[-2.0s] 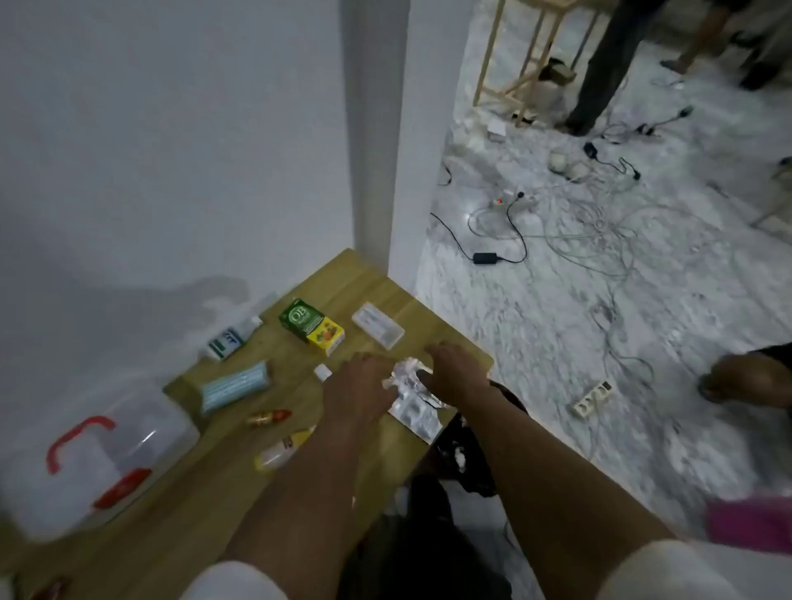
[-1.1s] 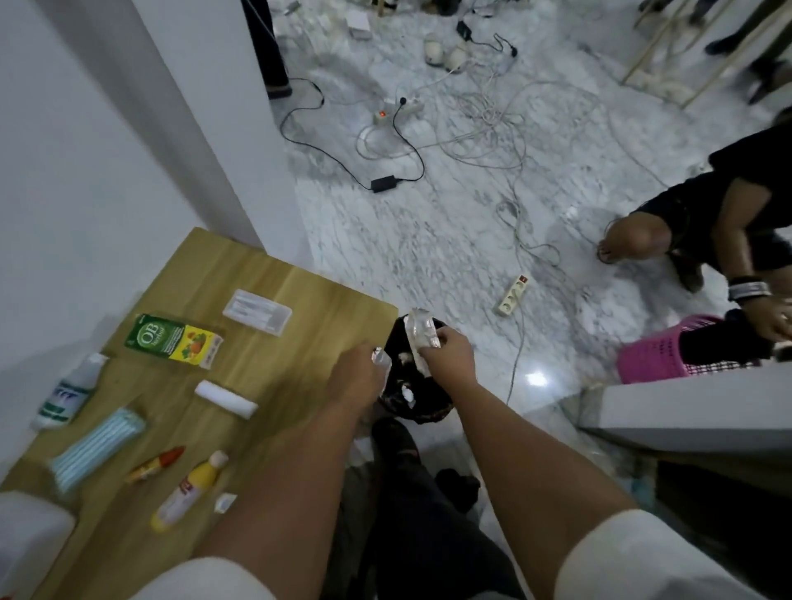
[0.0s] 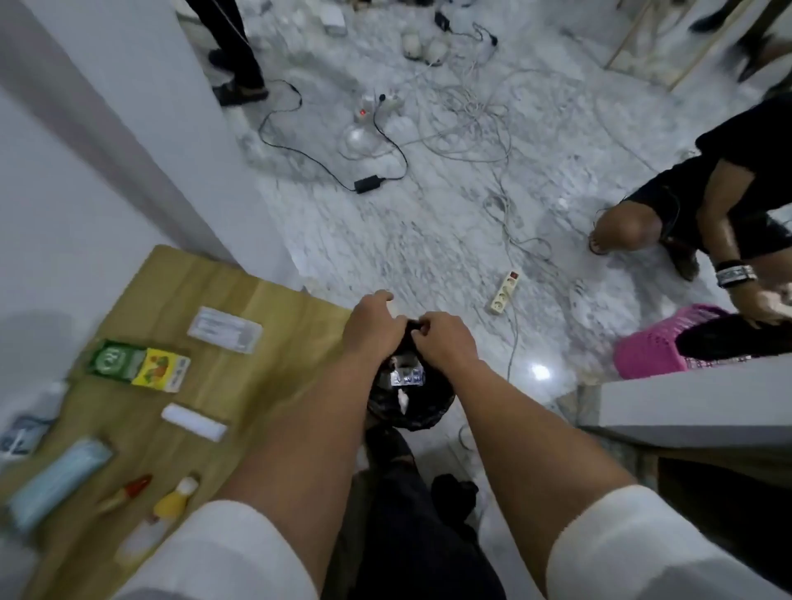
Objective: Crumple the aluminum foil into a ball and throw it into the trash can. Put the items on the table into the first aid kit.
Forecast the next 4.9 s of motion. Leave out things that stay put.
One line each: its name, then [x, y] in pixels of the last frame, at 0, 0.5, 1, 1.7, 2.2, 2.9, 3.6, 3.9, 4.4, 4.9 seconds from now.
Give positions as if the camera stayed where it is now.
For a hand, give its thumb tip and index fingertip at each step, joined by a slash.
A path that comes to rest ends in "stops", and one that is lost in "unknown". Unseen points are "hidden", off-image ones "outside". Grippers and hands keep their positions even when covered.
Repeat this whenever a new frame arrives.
green and yellow medicine box: [140, 366] [140, 366] [140, 366] [140, 366] [140, 366] [140, 366] [122, 382] [113, 389] [23, 514] outside
left hand: [402, 315]/[389, 295] outside outside outside outside outside outside outside outside outside
right hand: [415, 332]/[419, 328] outside/[16, 454] outside outside outside outside [58, 476]/[62, 442] [144, 404]/[148, 370] [86, 487]/[71, 445] outside

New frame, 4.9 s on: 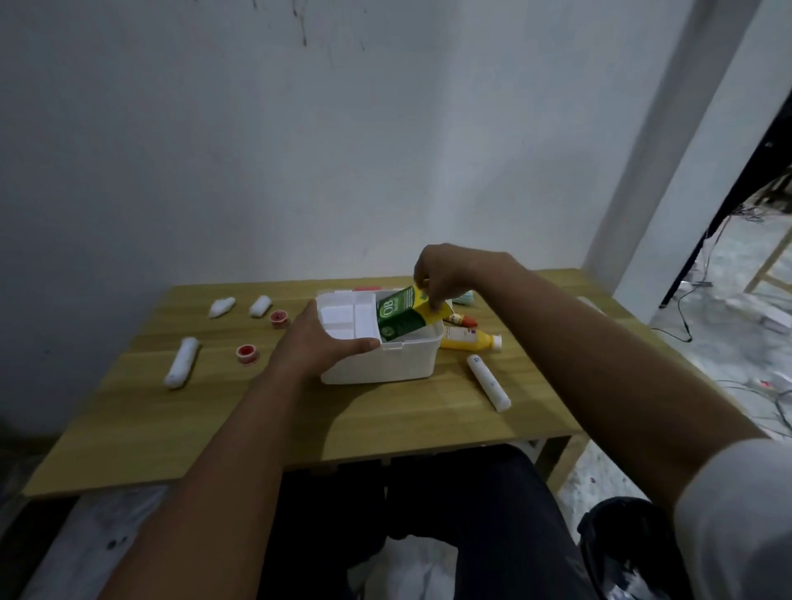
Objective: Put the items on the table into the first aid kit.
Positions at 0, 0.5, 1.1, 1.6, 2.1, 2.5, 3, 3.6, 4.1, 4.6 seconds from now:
green and yellow medicine box: [411, 312] [384, 328] stops
small clear plastic case: [590, 304] [590, 304] [578, 302] [568, 300] [420, 287] [395, 308] [385, 318] hidden hidden hidden
pack of blue face masks: [464, 298] [464, 298] [464, 298] [464, 298] [464, 298] [464, 298] [464, 298] [453, 293] [444, 288] [420, 264]
left hand: [378, 339]/[338, 298] [377, 338]/[336, 294] [376, 335]/[338, 292] [375, 335]/[336, 292] [378, 337]/[338, 293] [379, 338]/[335, 294] [378, 337]/[335, 294] [372, 339]/[324, 288] [370, 346]/[337, 290] [371, 346]/[335, 293]
right hand: [433, 310]/[425, 288] [383, 340]/[373, 322] [516, 271]/[516, 266] [570, 321]/[585, 314] [442, 299]/[434, 271] [408, 318]/[398, 291] [375, 334]/[373, 313] [415, 273]/[413, 272] [464, 302]/[458, 286] [450, 282]/[442, 257]

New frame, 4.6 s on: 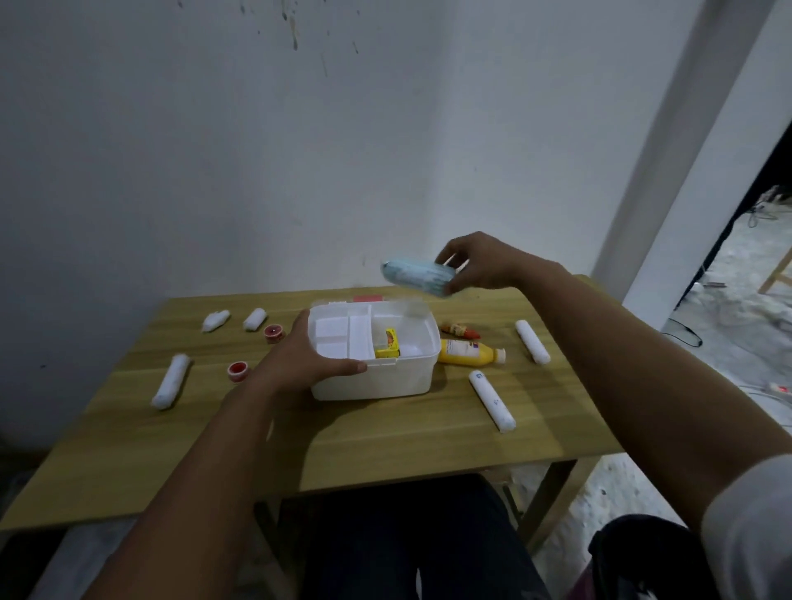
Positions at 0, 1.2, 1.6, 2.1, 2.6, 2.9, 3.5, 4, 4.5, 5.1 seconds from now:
translucent first aid kit with red handle: [374, 349] [372, 349] [373, 349] [371, 352] [375, 348] [375, 336] [380, 330] [381, 325] [380, 327] [383, 336]
yellow bottle with white cap: [470, 354] [470, 354] [470, 354] [462, 350] [411, 297] [407, 301] [415, 317] stops
white bottle with green label: [452, 277] [452, 277] [452, 277] [452, 277] hidden hidden hidden [454, 276] [459, 286] [420, 275]
left hand: [366, 366]/[329, 307] [364, 368]/[327, 307] [364, 366]/[327, 309] [364, 370]/[326, 313] [368, 367]/[327, 308] [368, 352]/[329, 297] [371, 346]/[337, 294] [370, 343]/[341, 286] [371, 344]/[342, 289] [374, 348]/[334, 299]
right hand: [450, 295]/[441, 268] [387, 352]/[386, 354] [448, 300]/[445, 299] [492, 359]/[489, 345] [420, 275]/[413, 260] [418, 287]/[409, 271] [407, 300]/[405, 283] [473, 293]/[466, 268] [480, 290]/[480, 282] [427, 254]/[424, 238]

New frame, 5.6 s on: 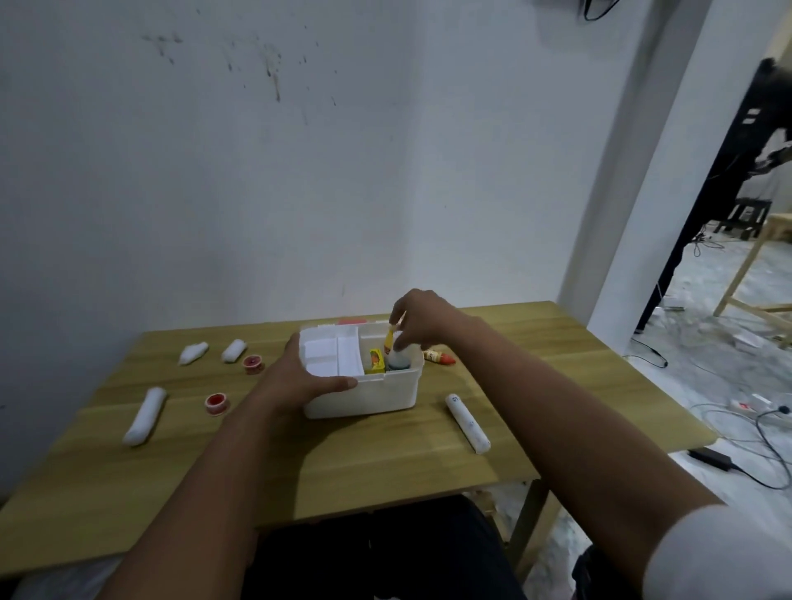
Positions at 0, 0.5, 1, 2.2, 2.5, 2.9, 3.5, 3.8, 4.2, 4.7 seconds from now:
small orange bottle with red cap: [439, 358] [433, 356] [433, 311] [396, 354] [385, 366] stops
white bandage roll: [492, 353] [492, 353] [492, 353] [492, 353] [499, 359] [505, 364] [481, 402] [477, 406] [449, 334] [412, 335]
white wrapped roll with blue print: [468, 423] [468, 423] [468, 423] [468, 423] [468, 423] [468, 423] [468, 423] [466, 408] [436, 326] [406, 339]
left hand: [357, 381]/[318, 331] [354, 377]/[314, 327] [346, 376]/[316, 322] [346, 379]/[306, 320] [349, 377]/[312, 322] [347, 376]/[327, 328] [349, 379]/[320, 330] [348, 378]/[313, 328] stops
right hand: [396, 350]/[397, 327] [440, 364]/[438, 350] [443, 322]/[443, 315] [383, 358]/[377, 359] [394, 311]/[390, 311] [488, 358]/[507, 355] [445, 412]/[475, 396] [453, 409]/[469, 398] [418, 326]/[449, 325] [391, 346]/[417, 329]

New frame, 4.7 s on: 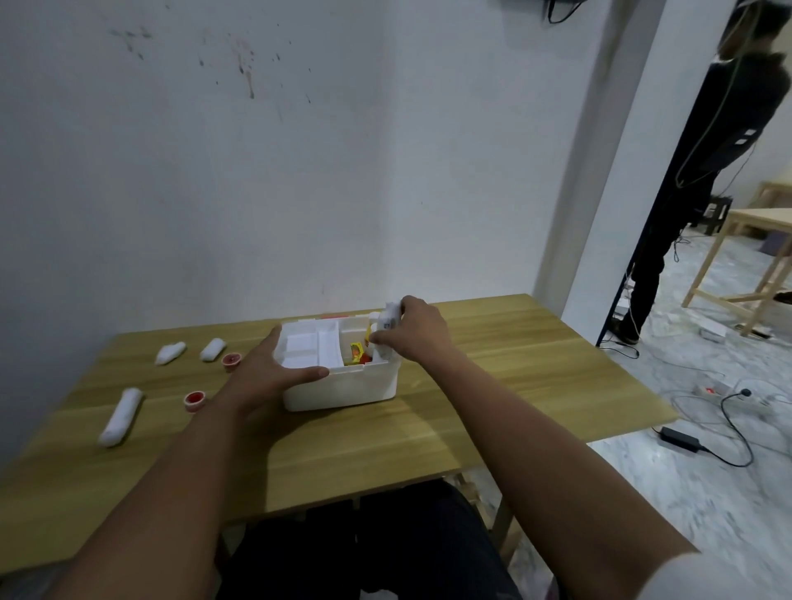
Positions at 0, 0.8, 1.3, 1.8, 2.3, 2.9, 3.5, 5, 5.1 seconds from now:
white bandage roll: [389, 324] hidden hidden hidden [380, 350] stops
white wrapped roll with blue print: [385, 332] hidden hidden [367, 353] stops
red and white tape roll: [194, 400] [194, 400] [204, 392] [213, 384] [224, 360] [239, 328] [306, 348] [298, 362] [298, 362]
red and white tape roll: [231, 360] [231, 360] [231, 360] [231, 360] [240, 344] [251, 323] [311, 342] [306, 353] [306, 353]
long white gauze roll: [120, 417] [120, 417] [120, 417] [120, 417] [120, 417] [120, 417] [120, 417] [128, 402] [143, 395]
left hand: [327, 371]/[293, 327] [328, 370]/[294, 328] [269, 333]/[236, 315] [221, 389]/[213, 358] [249, 364]/[239, 368] [264, 327]/[254, 318] [323, 348]/[315, 341] [128, 393]/[119, 417] [145, 385]/[135, 410]
right hand: [371, 339]/[395, 321] [358, 337]/[389, 315] [360, 359]/[381, 306] [364, 369]/[361, 322] [362, 368]/[367, 316] stops

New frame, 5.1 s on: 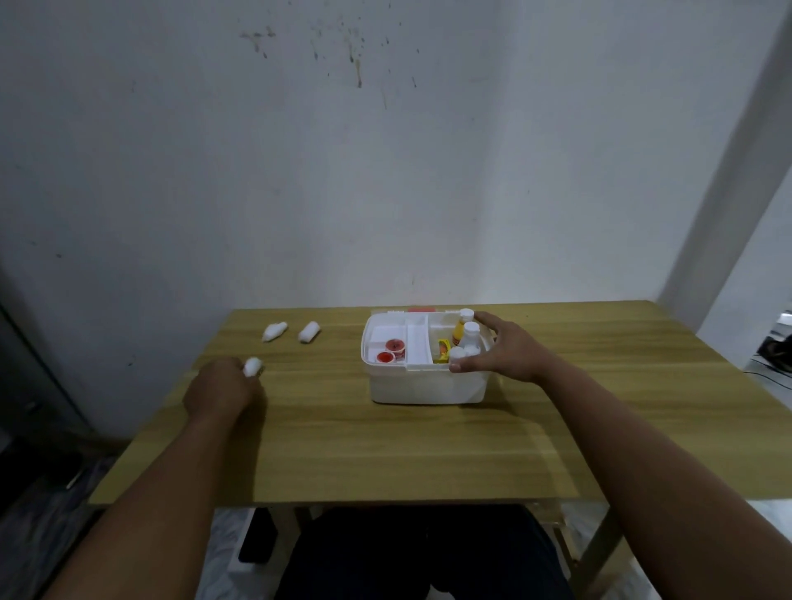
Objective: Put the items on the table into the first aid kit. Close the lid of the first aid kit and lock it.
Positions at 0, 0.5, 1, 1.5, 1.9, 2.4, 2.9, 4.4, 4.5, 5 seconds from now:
long white gauze roll: [251, 367] [417, 346] [416, 343] [416, 343] [416, 343] [416, 343] [416, 343] hidden hidden hidden
small white gauze roll: [308, 332] [308, 332] [315, 330] [322, 329] [329, 326] [362, 328] [397, 331] hidden hidden hidden
left hand: [253, 360]/[244, 380] [420, 323]/[405, 319] [325, 319]/[301, 309] [325, 329]/[313, 335] [329, 332]/[322, 331] [383, 331]/[383, 325] [395, 322]/[387, 321] [384, 332]/[369, 313] [399, 355]/[370, 321] [399, 341]/[372, 325]
right hand: [453, 369]/[462, 317] [452, 370]/[467, 314] [452, 369]/[479, 308] [459, 370]/[480, 310] [454, 368]/[476, 312] [452, 371]/[475, 315] [458, 359]/[475, 311] [466, 342]/[482, 316] [453, 356]/[478, 320] [452, 322]/[476, 322]

